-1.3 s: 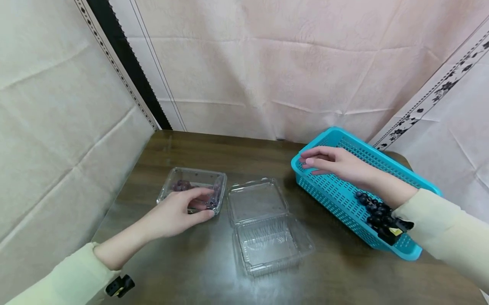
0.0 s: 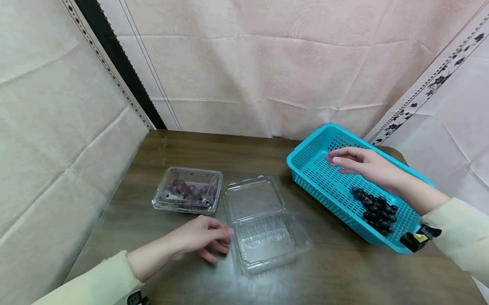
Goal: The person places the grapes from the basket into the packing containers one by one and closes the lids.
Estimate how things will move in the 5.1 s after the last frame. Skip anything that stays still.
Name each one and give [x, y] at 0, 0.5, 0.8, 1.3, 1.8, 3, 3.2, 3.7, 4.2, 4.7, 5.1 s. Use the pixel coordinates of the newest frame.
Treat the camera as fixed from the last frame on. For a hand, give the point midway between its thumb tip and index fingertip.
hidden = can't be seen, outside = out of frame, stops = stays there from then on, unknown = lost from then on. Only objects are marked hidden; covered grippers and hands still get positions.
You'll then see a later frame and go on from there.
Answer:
left hand: [232, 234] [236, 240] [238, 241] [239, 246] [236, 245] [233, 241] stops
right hand: [331, 157] [332, 162] [332, 163] [334, 165] [336, 167] [364, 178] [367, 182] [370, 189] [369, 191] [365, 196] [368, 196]

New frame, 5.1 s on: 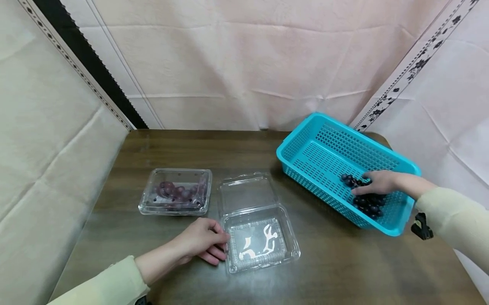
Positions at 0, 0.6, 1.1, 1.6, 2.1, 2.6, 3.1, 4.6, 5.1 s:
bunch of black grapes: [368, 200] [365, 196] [363, 194] [362, 193] [365, 197] [362, 196] [360, 195] [356, 196] [357, 186]
right hand: [357, 182] [360, 188] [355, 189] [354, 184] [359, 183] [352, 185] [352, 187] [345, 187] [348, 175]

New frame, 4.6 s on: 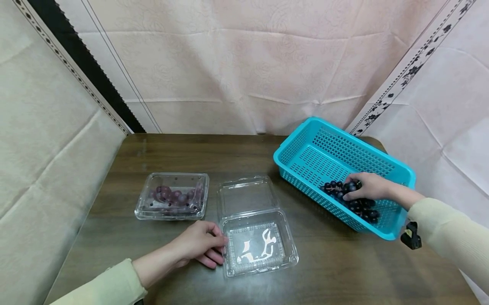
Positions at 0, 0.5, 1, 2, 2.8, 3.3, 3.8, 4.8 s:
bunch of black grapes: [352, 200] [353, 190] [347, 178] [333, 153] [298, 165] [281, 184] [270, 200] [262, 238]
right hand: [342, 191] [344, 179] [346, 167] [334, 138] [292, 151] [276, 171] [263, 186] [250, 230]

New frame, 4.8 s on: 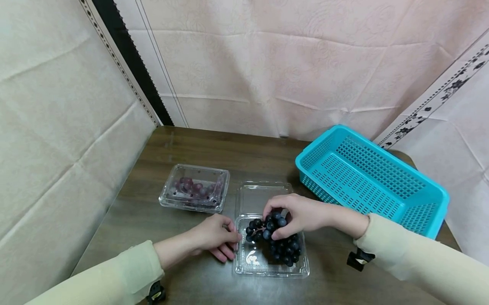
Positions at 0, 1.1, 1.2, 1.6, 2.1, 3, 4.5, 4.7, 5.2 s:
bunch of black grapes: [278, 239] [271, 251] [271, 251] [269, 252] [265, 250] [265, 254] [265, 246] stops
right hand: [267, 230] [254, 242] [253, 241] [250, 241] [258, 246] [256, 249] [305, 205] [303, 202] [302, 197]

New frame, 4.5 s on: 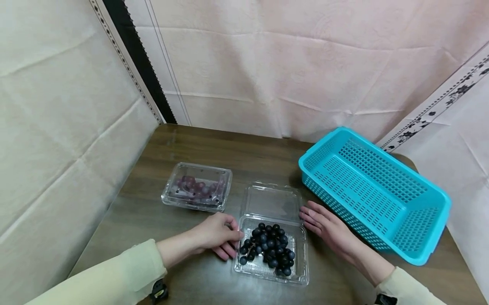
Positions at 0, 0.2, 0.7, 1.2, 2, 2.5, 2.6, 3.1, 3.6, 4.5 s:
clear plastic clamshell container: [272, 234] [272, 234] [272, 229] [272, 225] [273, 227] [273, 231] [272, 232] [270, 238] [270, 244] [269, 248]
left hand: [240, 237] [240, 237] [239, 237] [238, 237] [238, 234] [232, 221] [230, 219] [226, 217] [228, 220] [231, 228]
right hand: [307, 206] [305, 203] [304, 198] [303, 193] [306, 193] [305, 196] [305, 197] [303, 204] [299, 215] [289, 242]

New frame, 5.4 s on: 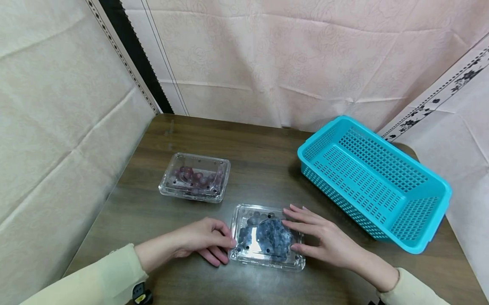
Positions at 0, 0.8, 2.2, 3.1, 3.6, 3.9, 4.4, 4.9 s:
left hand: [232, 243] [232, 247] [232, 255] [232, 254] [232, 253] [232, 253] [232, 250] [230, 246]
right hand: [284, 235] [299, 226] [303, 260] [301, 266] [298, 268] stops

